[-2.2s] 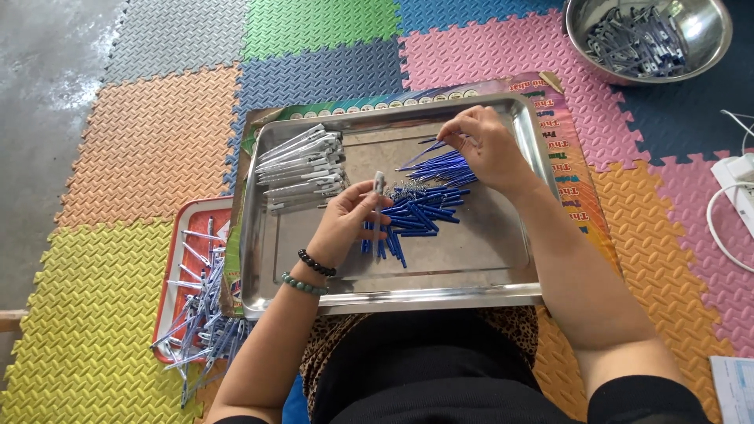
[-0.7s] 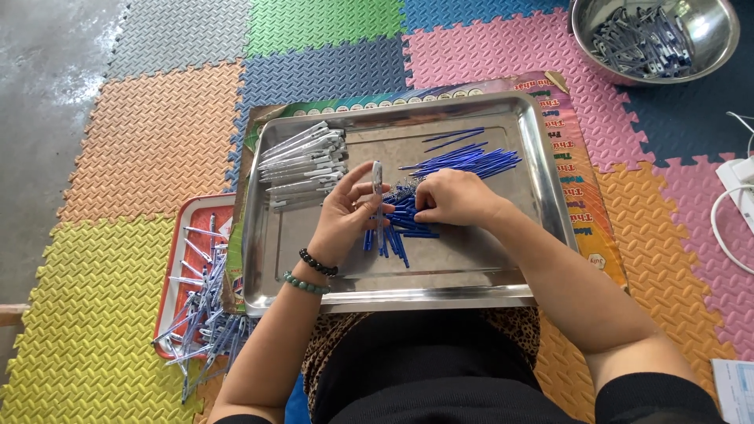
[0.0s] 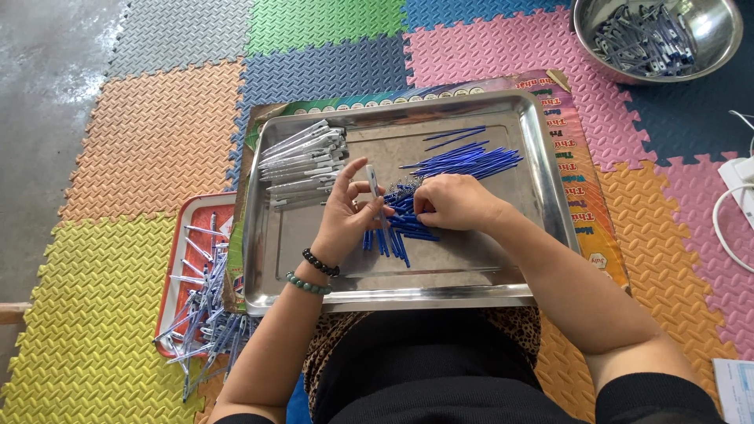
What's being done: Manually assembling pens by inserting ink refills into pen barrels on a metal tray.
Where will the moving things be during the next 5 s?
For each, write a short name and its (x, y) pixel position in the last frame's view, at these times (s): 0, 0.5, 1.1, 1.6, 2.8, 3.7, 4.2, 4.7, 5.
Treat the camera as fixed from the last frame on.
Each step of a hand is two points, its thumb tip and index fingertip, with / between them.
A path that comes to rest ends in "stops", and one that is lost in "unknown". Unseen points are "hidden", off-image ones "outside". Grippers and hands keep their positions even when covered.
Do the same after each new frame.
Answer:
clear pen barrel with white clip: (378, 203) (381, 207) (389, 216) (392, 216) (388, 213) (181, 270) hidden hidden hidden
left hand: (377, 198)/(359, 158) (383, 202)/(381, 179) (394, 216)/(397, 193) (396, 217)/(397, 192) (395, 211)/(395, 189) (188, 270)/(173, 261) (246, 191)/(243, 179) (319, 193)/(324, 185) (372, 176)/(373, 149)
right hand: (423, 217)/(418, 211) (424, 185)/(419, 181) (416, 173)/(410, 162) (417, 159)/(415, 157) (411, 174)/(407, 179) (454, 202)/(446, 196) (451, 188)/(437, 178) (448, 185)/(435, 173) (439, 173)/(430, 161)

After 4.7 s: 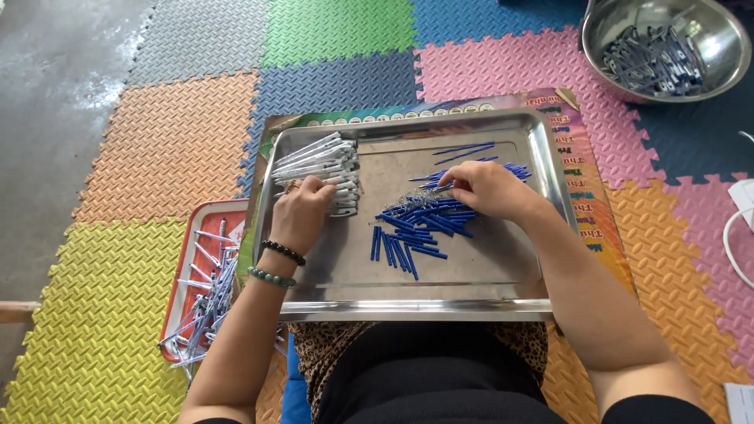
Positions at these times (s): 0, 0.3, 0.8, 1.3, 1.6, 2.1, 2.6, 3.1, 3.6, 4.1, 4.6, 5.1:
clear pen barrel with white clip: hidden hidden (415, 216) (417, 215) (415, 217) (407, 218) (401, 217) (404, 219) (407, 229) stops
thin blue ink refill: hidden hidden hidden hidden hidden hidden hidden (441, 152) (439, 166) (426, 185) hidden hidden
left hand: (327, 200)/(332, 192) (380, 183)/(381, 157) (419, 207)/(415, 180) (421, 209)/(418, 184) (418, 205)/(416, 180) (408, 197)/(403, 170) (400, 189)/(398, 170) (402, 192)/(402, 172) (413, 207)/(417, 187) (415, 210)/(419, 188) (409, 202)/(411, 180) (413, 203)/(415, 182)
right hand: (454, 193)/(442, 181) (446, 182)/(436, 170) (427, 169)/(430, 157) (422, 181)/(426, 174) (426, 179)/(421, 179) (458, 172)/(461, 171) (460, 180)/(460, 175) (460, 145)/(457, 144) (454, 148)/(449, 147) (432, 169)/(433, 149) (423, 182)/(417, 177) (424, 179)/(418, 179)

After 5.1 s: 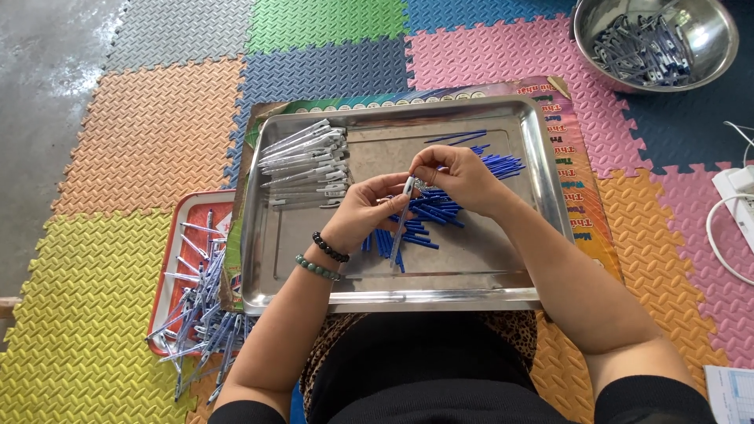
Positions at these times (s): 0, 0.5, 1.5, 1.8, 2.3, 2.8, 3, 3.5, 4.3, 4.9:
clear pen barrel with white clip: (402, 220) (398, 211) (400, 219) (401, 223) (403, 222) (402, 220) (404, 210) (405, 210) (397, 200) (369, 178)
short blue pen plunger: hidden hidden (423, 166) (423, 175) (418, 174) (415, 176) (421, 167) (420, 167) (409, 154) (381, 137)
left hand: (405, 196)/(407, 174) (395, 183)/(393, 160) (407, 198)/(406, 179) (408, 205)/(409, 185) (407, 202)/(411, 182) (404, 198)/(409, 181) (407, 212)/(410, 189) (409, 211)/(412, 189) (402, 198)/(402, 172) (366, 167)/(375, 159)
right hand: (416, 171)/(410, 172) (441, 215)/(442, 206) (440, 156)/(433, 159) (435, 161)/(429, 164) (419, 167)/(418, 162) (417, 171)/(417, 171) (424, 161)/(424, 163) (422, 165)/(421, 165) (430, 152)/(429, 148) (423, 187)/(421, 185)

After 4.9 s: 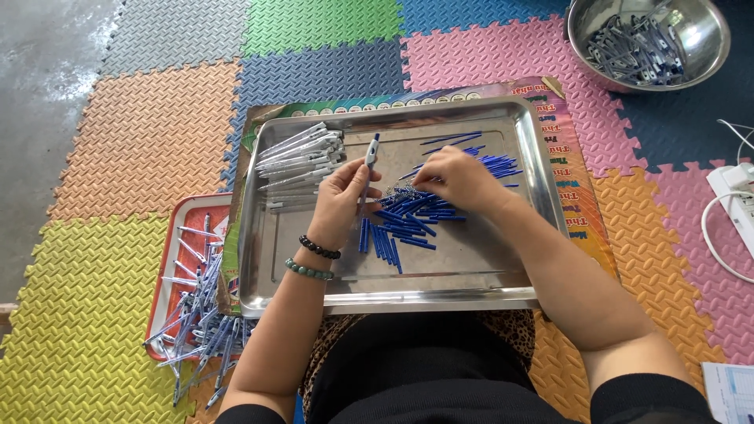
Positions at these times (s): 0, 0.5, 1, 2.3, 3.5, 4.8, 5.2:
clear pen barrel with white clip: (365, 178) (257, 226) (176, 262) hidden hidden hidden hidden
left hand: (362, 167)/(371, 159) (254, 180)/(258, 161) (186, 263)/(169, 257) (315, 185)/(318, 181) (411, 190)/(411, 172) (394, 182)/(396, 162) (392, 180)/(394, 158)
right hand: (420, 186)/(418, 184) (416, 195)/(422, 191) (421, 189)/(424, 188) (432, 178)/(429, 174) (416, 161)/(420, 152) (457, 158)/(457, 157) (454, 151)/(442, 140)

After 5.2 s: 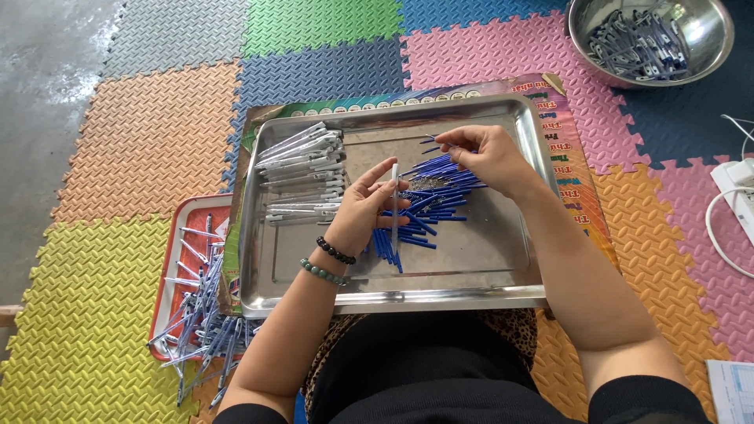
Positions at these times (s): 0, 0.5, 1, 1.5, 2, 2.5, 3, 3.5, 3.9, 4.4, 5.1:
clear pen barrel with white clip: (395, 207) (394, 212) (400, 219) (401, 222) (401, 214) (394, 206) (398, 212) (411, 224) stops
thin blue ink refill: (438, 140) (425, 153) (433, 151) (423, 168) hidden hidden hidden hidden hidden hidden hidden
left hand: (390, 180)/(392, 158) (393, 185)/(398, 164) (405, 196)/(413, 175) (406, 200)/(415, 178) (399, 189)/(402, 164) (388, 180)/(391, 157) (396, 187)/(400, 165) (410, 202)/(417, 179) (409, 200)/(418, 186) stops
right hand: (452, 151)/(439, 140) (441, 148)/(431, 147) (434, 155)/(425, 155) (430, 155)/(425, 141) (424, 163)/(413, 146) (426, 202)/(424, 197) (428, 159)/(426, 156) (424, 160)/(425, 144) (424, 156)/(426, 147) (420, 160)/(419, 155) (420, 159)/(411, 151)

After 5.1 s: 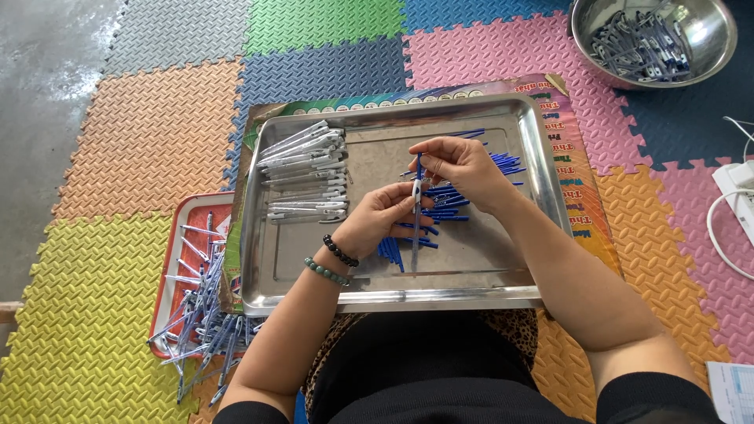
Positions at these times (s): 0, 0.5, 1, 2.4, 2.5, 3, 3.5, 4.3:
right hand: (422, 159)/(413, 151) (422, 158)/(414, 154) (426, 155)/(418, 150) (419, 170)/(419, 176) stops

